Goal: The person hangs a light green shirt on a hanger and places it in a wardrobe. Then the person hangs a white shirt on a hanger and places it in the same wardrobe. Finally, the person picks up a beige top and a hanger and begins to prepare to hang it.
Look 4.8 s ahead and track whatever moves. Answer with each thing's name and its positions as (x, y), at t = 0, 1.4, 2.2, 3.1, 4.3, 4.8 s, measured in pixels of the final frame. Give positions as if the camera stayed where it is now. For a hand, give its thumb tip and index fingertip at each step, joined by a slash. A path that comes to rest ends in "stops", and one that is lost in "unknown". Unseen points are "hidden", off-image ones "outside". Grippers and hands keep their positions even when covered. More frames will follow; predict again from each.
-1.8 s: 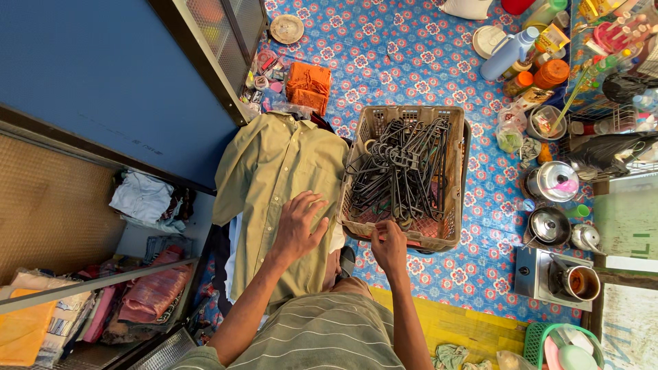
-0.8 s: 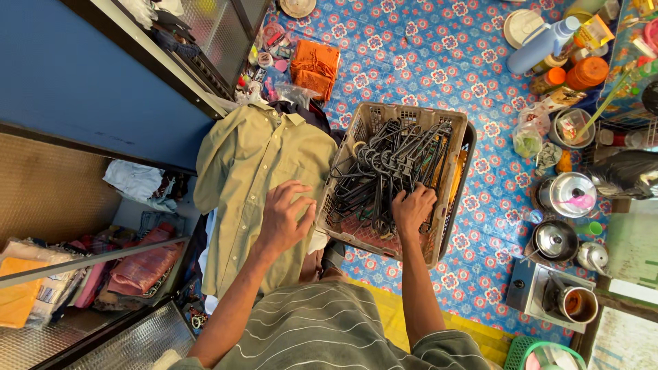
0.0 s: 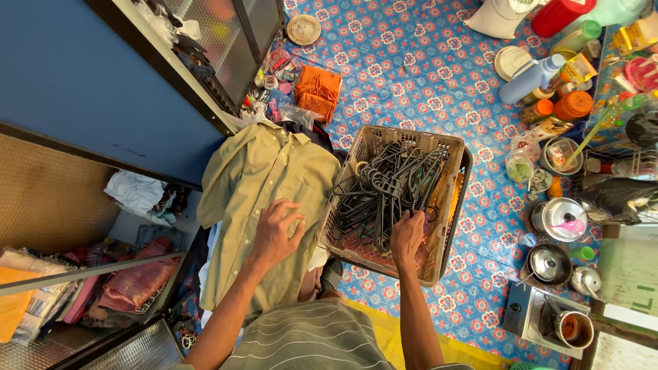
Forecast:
light green button-up shirt: (267, 200) (267, 200) (281, 199) (263, 228) (216, 249) (231, 250)
black plastic hanger: hidden (322, 108) (342, 144) (309, 134) (266, 153) (293, 186)
left hand: (302, 225)/(301, 220) (262, 183)/(261, 179) (258, 160)/(255, 160) (218, 186)/(215, 171) (109, 240)/(120, 238) (108, 247)/(119, 247)
right hand: (407, 211)/(411, 215) (314, 137)/(321, 128) (330, 160)/(341, 150) (303, 173)/(321, 167) (257, 196)/(277, 194) (296, 224)/(302, 201)

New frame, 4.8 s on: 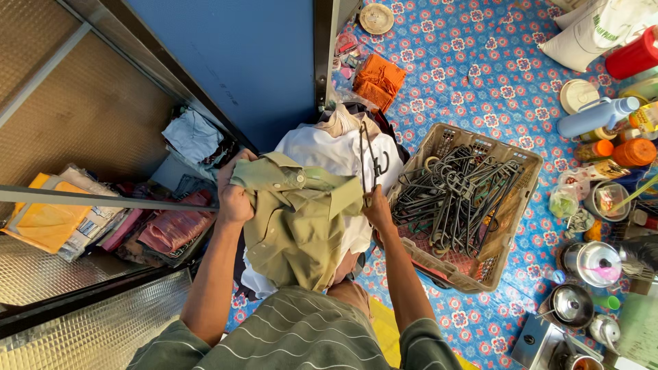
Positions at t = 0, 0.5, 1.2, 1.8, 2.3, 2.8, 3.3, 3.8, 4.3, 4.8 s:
light green button-up shirt: (298, 214) (306, 215) (286, 235) (278, 260) (297, 273) (308, 287) (267, 278) (239, 297) (245, 313) (239, 318)
black plastic hanger: (369, 170) (382, 177) (477, 201) (353, 199) (414, 170) (431, 155) (439, 195) (443, 288) (332, 256) (336, 232)
left hand: (246, 172)/(252, 175) (270, 177)/(274, 175) (225, 191)/(226, 187) (270, 220)/(253, 214) (268, 259)/(265, 214) (275, 221)/(265, 205) (271, 233)/(290, 226) (261, 227)/(277, 184) (263, 235)/(291, 200) (266, 222)/(274, 210)
right hand: (361, 206)/(374, 186) (372, 218)/(377, 211) (411, 228)/(433, 229) (323, 239)/(345, 225) (376, 230)/(395, 213) (397, 222)/(419, 205) (389, 217)/(410, 215) (447, 339)/(435, 353) (364, 284)/(364, 281) (356, 251)/(356, 251)

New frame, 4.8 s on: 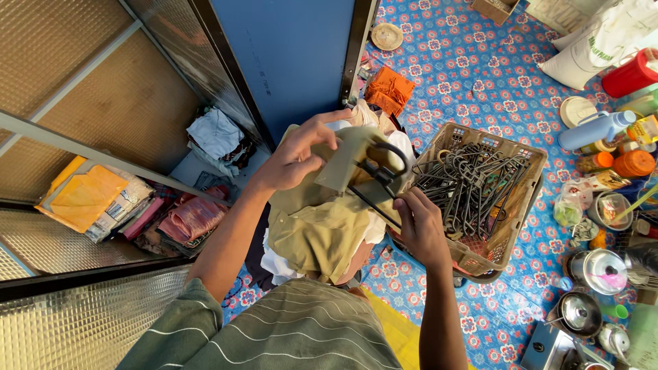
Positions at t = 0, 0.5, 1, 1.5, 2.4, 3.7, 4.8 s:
light green button-up shirt: (324, 211) (323, 214) (315, 209) (310, 203) (313, 202) (334, 205) (331, 177)
black plastic hanger: (378, 183) (384, 185) (351, 173) (315, 148) (322, 148) (369, 129) (390, 68)
left hand: (322, 162)/(334, 148) (339, 164)/(345, 148) (341, 159)/(337, 145) (298, 132)/(296, 127) (300, 133)/(292, 129) (316, 133)/(306, 118) (276, 78)/(271, 59)
right hand: (397, 199)/(397, 200) (404, 199)/(402, 205) (392, 179)/(385, 175) (374, 183)/(378, 177) (420, 154)/(420, 156) (402, 159)/(400, 139) (454, 109)/(452, 117)

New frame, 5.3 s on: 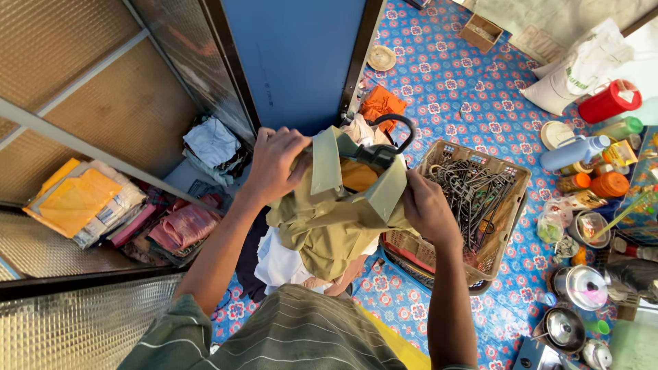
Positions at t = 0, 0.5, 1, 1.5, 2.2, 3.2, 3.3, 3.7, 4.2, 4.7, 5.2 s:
light green button-up shirt: (337, 211) (334, 216) (355, 215) (377, 228) (377, 227) (394, 197) (404, 187) (421, 178) (408, 207) (406, 201) (415, 201)
black plastic hanger: (372, 157) (365, 171) (428, 165) (450, 169) (440, 172) (480, 124) (527, 110) (608, 122) (512, 164) (541, 168) (560, 177)
left hand: (309, 156)/(310, 143) (314, 164)/(318, 156) (330, 130)/(330, 113) (384, 143)/(382, 138) (377, 144)/(375, 139) (349, 118)/(341, 79) (342, 118)/(337, 92) (312, 85)/(310, 49) (327, 92)/(331, 88) (327, 139)/(327, 120) (287, 103)/(296, 90)
right hand: (402, 188)/(400, 180) (394, 200)/(398, 194) (453, 202)/(447, 196) (480, 217)/(480, 205) (457, 209)/(479, 191) (500, 183)/(517, 202) (538, 177)/(548, 202) (596, 196)/(604, 221) (530, 216)/(535, 225) (552, 220)/(557, 236) (563, 228)/(567, 248)

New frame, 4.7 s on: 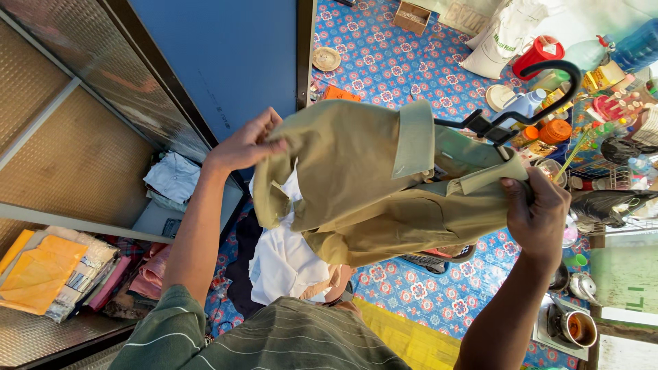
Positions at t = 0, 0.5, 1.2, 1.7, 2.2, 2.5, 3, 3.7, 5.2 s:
light green button-up shirt: (375, 190) (383, 188) (400, 196) (406, 214) (340, 179) (306, 175) (290, 186) (287, 183) (316, 204)
black plastic hanger: (486, 128) (505, 133) (492, 130) (440, 130) (297, 67) (254, 63) (258, 85) (222, 80) (336, 124)
left hand: (286, 149)/(282, 131) (238, 123)/(244, 109) (258, 129)/(264, 116) (365, 141)/(360, 132) (232, 80)/(233, 85) (186, 75)/(177, 74) (195, 93)/(192, 92) (155, 96)/(149, 98) (256, 130)/(252, 126)
right hand: (508, 174)/(516, 187) (520, 178)/(528, 195) (522, 170)/(533, 179) (484, 158)/(500, 164) (426, 195)/(424, 166) (417, 175)/(425, 182) (402, 221)/(387, 180) (425, 175)/(425, 163) (388, 163)/(392, 161)

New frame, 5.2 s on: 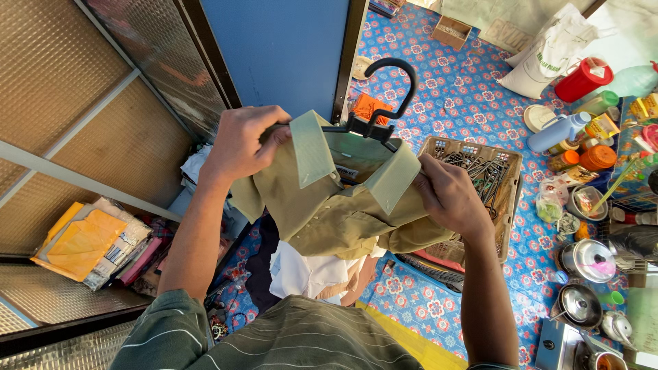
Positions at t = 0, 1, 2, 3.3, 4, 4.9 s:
light green button-up shirt: (339, 206) (318, 179) (108, 104) (108, 52) (85, 25) (78, 19)
black plastic hanger: (367, 131) (314, 99) outside outside outside outside
left hand: (291, 129)/(288, 126) (232, 171)/(187, 155) (42, 40)/(10, 12) outside outside outside/(3, 31)
right hand: (413, 173)/(417, 171) (379, 137)/(376, 138) outside outside outside outside

